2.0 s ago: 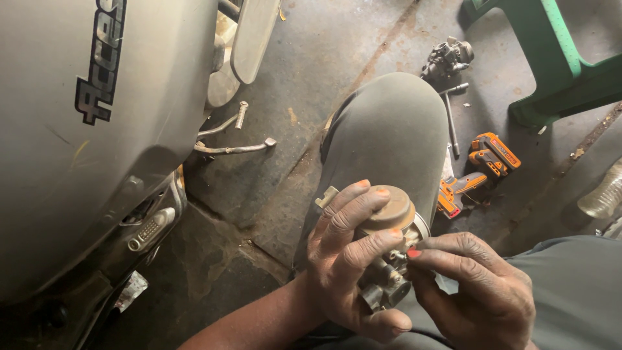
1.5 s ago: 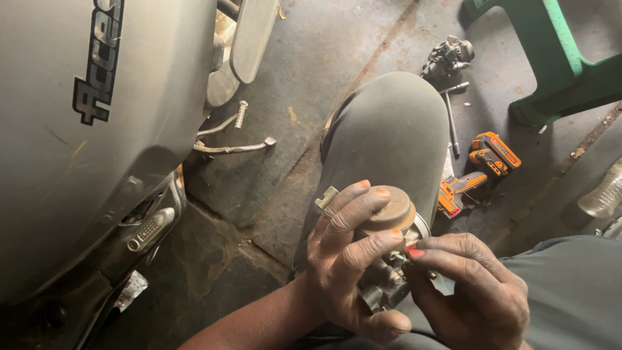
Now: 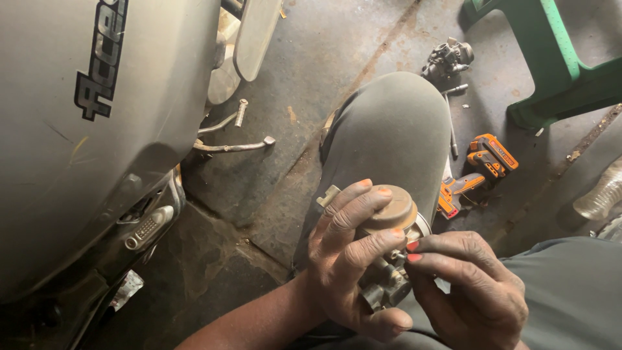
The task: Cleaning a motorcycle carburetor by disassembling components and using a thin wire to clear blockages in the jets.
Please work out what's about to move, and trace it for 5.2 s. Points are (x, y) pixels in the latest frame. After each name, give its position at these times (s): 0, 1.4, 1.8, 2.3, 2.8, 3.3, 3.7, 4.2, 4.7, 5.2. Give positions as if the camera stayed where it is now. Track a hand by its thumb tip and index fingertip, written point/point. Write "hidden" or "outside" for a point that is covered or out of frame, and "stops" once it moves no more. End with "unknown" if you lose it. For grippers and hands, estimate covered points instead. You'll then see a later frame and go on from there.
metal carburetor body with round brownish cap: (389, 245) (383, 223) (344, 204) (403, 266) (395, 265) (387, 266) (391, 264) (400, 263) (394, 259) (388, 235)
left hand: (406, 330)/(396, 230) (389, 235)/(373, 214) (335, 206)/(335, 187) (379, 328)/(382, 225) (385, 338)/(383, 229) (382, 341)/(380, 231) (384, 346)/(383, 234) (383, 337)/(386, 228) (366, 320)/(375, 218) (363, 301)/(371, 209)
right hand: (409, 268)/(419, 254) (393, 246)/(393, 236) (387, 245)/(391, 236) (439, 293)/(432, 267) (419, 303)/(391, 247) (442, 301)/(417, 260) (418, 299)/(397, 250) (447, 309)/(415, 261) (505, 271)/(494, 218) (478, 195)/(469, 186)

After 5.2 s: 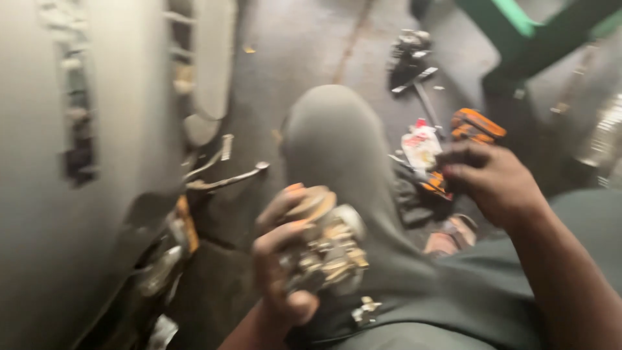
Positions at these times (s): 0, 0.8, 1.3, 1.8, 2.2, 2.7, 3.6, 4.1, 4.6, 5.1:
metal carburetor body with round brownish cap: (321, 241) (308, 241) (311, 247) (309, 258) (307, 262) (308, 261) (309, 259) (315, 254) (325, 250) (321, 254)
small metal choke housing with gasket: (366, 311) (366, 311) (366, 311) (398, 290) (417, 324) (416, 336) (414, 286) (407, 299) (409, 328) outside
left hand: (303, 304)/(307, 222) (290, 305)/(280, 227) (300, 311)/(286, 227) (296, 312)/(288, 228) (294, 316)/(285, 232) (296, 315)/(287, 232) (295, 316)/(288, 231) (300, 312)/(291, 228) (307, 309)/(296, 225) (303, 316)/(291, 229)
right hand: (448, 172)/(440, 165) (416, 182)/(403, 183) (395, 308)/(378, 282) (408, 293)/(406, 282) (434, 336)/(435, 322) (433, 349)/(438, 336) (431, 289)/(420, 283) (427, 302)/(419, 302) (431, 339)/(424, 329) outside

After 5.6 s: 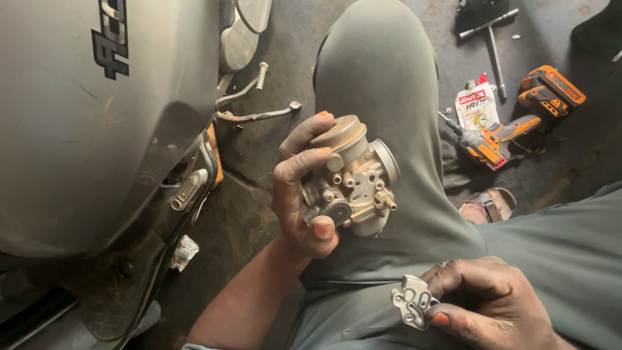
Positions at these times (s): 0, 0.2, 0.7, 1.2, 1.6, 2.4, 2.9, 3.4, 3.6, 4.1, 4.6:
metal carburetor body with round brownish cap: (352, 177) (351, 177) (344, 178) (340, 184) (332, 191) (344, 178) (330, 191) (327, 191) (324, 193) stops
small metal choke housing with gasket: (413, 302) (415, 301) (413, 299) (427, 261) (418, 210) outside (412, 201) (398, 189) (389, 189) (364, 200) (370, 201)
left hand: (323, 231)/(325, 150) (323, 230)/(324, 149) (320, 228)/(319, 151) (322, 232)/(321, 151) (323, 235)/(319, 155) (321, 225)/(320, 152) (315, 237)/(317, 159) (318, 237)/(319, 160) (315, 235)/(319, 161) stops
right hand: (434, 319)/(424, 304) (436, 316)/(426, 303) (436, 310)/(422, 297) (443, 273)/(440, 260) (441, 217)/(437, 208) outside (436, 208)/(429, 193) (430, 193)/(414, 181) (416, 193)/(408, 180) (381, 218)/(383, 177) (375, 226)/(373, 191)

